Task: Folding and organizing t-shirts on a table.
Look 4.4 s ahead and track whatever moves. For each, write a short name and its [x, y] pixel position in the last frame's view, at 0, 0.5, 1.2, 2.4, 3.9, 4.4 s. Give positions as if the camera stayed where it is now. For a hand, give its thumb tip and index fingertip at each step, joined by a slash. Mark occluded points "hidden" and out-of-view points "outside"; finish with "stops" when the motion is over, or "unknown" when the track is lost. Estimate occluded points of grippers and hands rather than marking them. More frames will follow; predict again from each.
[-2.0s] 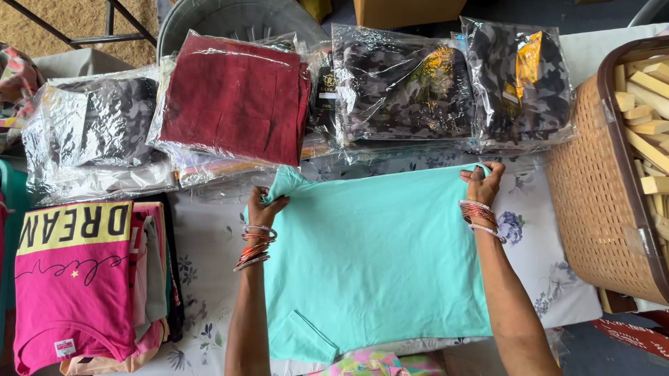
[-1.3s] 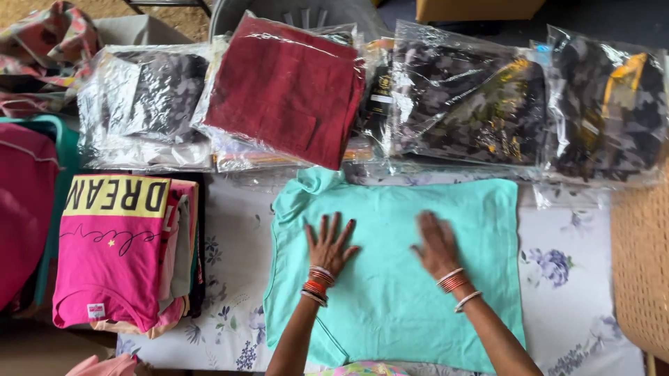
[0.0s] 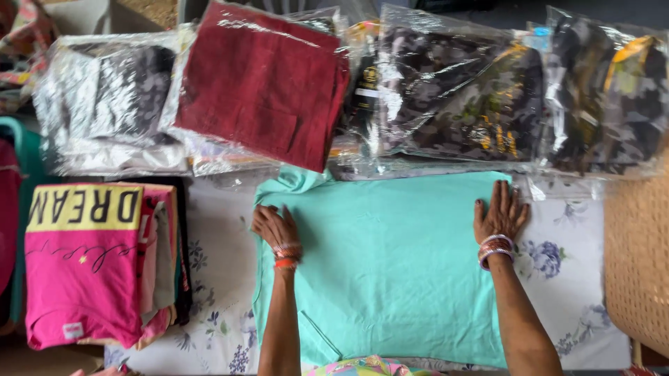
mint green t-shirt: [378, 269] [388, 261] [388, 261] [388, 261] [394, 271] [397, 277]
left hand: [286, 208]/[273, 206] [310, 213]/[285, 191] [310, 212]/[287, 196] [368, 301]/[366, 276] [297, 356]/[310, 346] [311, 323]/[310, 314]
right hand: [480, 201]/[501, 181] [374, 252]/[379, 218] [467, 206]/[497, 192] [381, 303]/[386, 277] [486, 355]/[483, 354] outside/[422, 364]

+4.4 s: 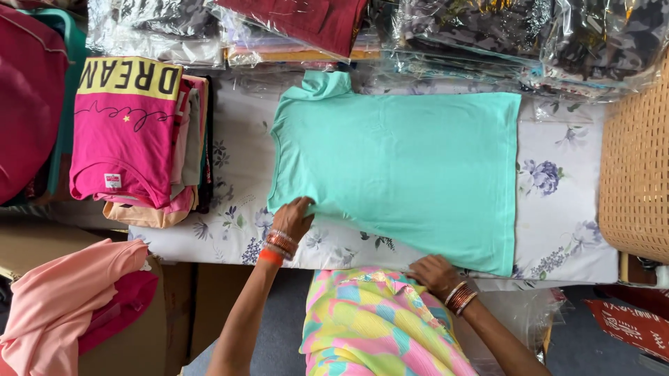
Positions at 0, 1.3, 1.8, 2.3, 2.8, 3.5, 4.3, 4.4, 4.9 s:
left hand: [313, 213]/[313, 205] [268, 205]/[263, 212] [269, 208]/[263, 195] [330, 225]/[317, 199] [334, 196]/[326, 173] [327, 201]/[322, 179] [337, 175]/[328, 155] [318, 166]/[306, 147] [338, 152]/[322, 129]
right hand: [408, 279]/[412, 269] [407, 236]/[409, 214] [408, 235]/[409, 214] [410, 250]/[405, 229] [354, 206]/[348, 180] [355, 259]/[340, 238] [357, 232]/[346, 208] [356, 251]/[338, 239] [383, 167]/[383, 141]

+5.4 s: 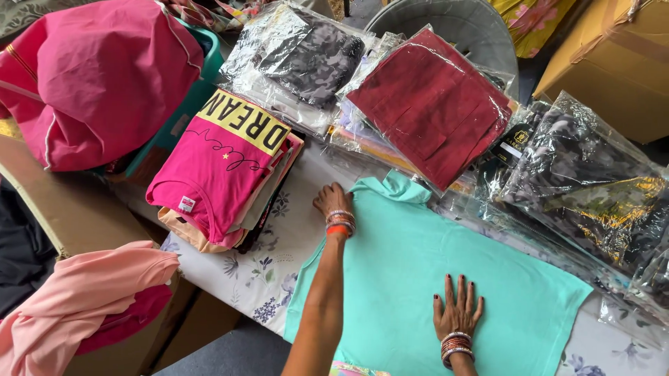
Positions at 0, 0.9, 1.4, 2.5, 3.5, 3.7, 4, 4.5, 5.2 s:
left hand: [351, 190]/[339, 189] [367, 202]/[354, 178] [376, 272]/[377, 245] [309, 290]/[302, 267] [316, 315]/[308, 287] [329, 314]/[322, 284] [371, 332]/[374, 306] [366, 335]/[368, 308] [362, 333]/[367, 306]
right hand: [437, 296]/[449, 274] [439, 293]/[450, 271] [440, 290]/[451, 268] outside outside outside [397, 359]/[403, 330] [397, 375]/[389, 351] [380, 375]/[362, 361]

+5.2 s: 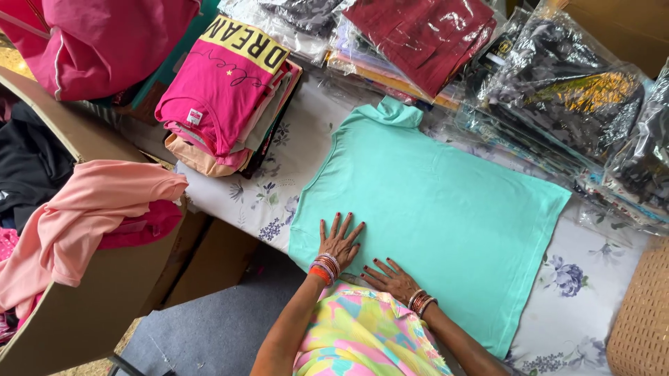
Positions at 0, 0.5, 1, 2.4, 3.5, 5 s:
left hand: [359, 245]/[363, 223] [390, 278]/[408, 265] [373, 270]/[399, 280] [373, 284]/[397, 284] [376, 289]/[398, 280] [294, 220]/[290, 199]
right hand: [377, 287]/[360, 274] [402, 231]/[400, 207] [409, 162]/[414, 138] [406, 197]/[422, 175] [430, 205]/[452, 187] [480, 314]/[513, 318]

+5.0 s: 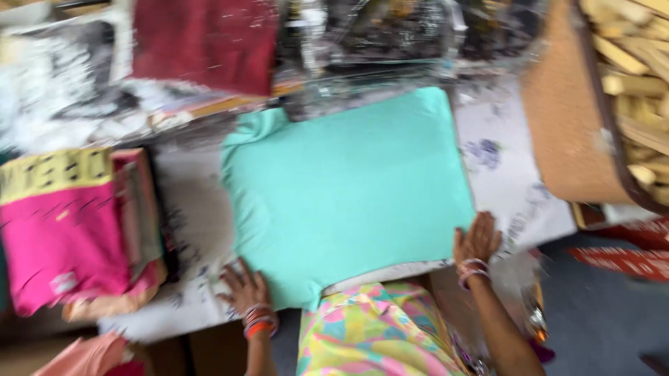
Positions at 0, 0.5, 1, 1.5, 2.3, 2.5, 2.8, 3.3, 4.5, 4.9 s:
mint green t-shirt: [350, 193] [350, 193] [350, 193] [350, 193] [350, 193] [350, 193] [359, 197] [362, 193] [349, 170] [353, 166]
left hand: [256, 272]/[237, 259] [316, 245]/[301, 222] [269, 239]/[250, 222] [261, 209]/[241, 196] [274, 262]/[246, 255] [284, 293]/[253, 289] [281, 300]/[257, 307] [256, 275]/[266, 271] [233, 206]/[233, 194] [228, 224]/[220, 219]
right hand: [458, 227]/[484, 211] [371, 246]/[384, 221] [441, 236]/[469, 224] [467, 211]/[491, 194] [469, 225]/[492, 207] [472, 242]/[490, 224] [457, 256]/[475, 237] [390, 275]/[392, 243] [456, 150]/[467, 138] [456, 163]/[466, 153]

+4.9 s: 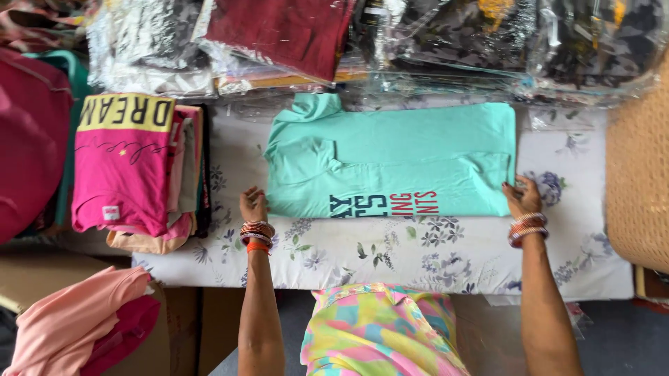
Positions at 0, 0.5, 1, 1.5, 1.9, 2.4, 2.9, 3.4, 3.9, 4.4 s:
mint green t-shirt: [391, 163] [396, 163] [388, 162] [395, 182] [395, 187] [392, 201] [387, 206] stops
left hand: [260, 193]/[253, 186] [276, 193]/[266, 192] [268, 198]/[269, 200] [272, 226]/[271, 227] [265, 232]/[264, 233] [269, 247]/[258, 236] [359, 243]/[353, 215] [283, 240]/[266, 225] [362, 241]/[350, 214] [277, 238]/[261, 223]
right hand: [502, 184]/[516, 176] [507, 193]/[528, 182] [504, 192]/[522, 182] [516, 228]/[535, 218] [523, 236]/[541, 227] [509, 255]/[533, 242] [383, 246]/[390, 214] [476, 235]/[502, 213] [382, 250]/[390, 219] [478, 232]/[503, 211]

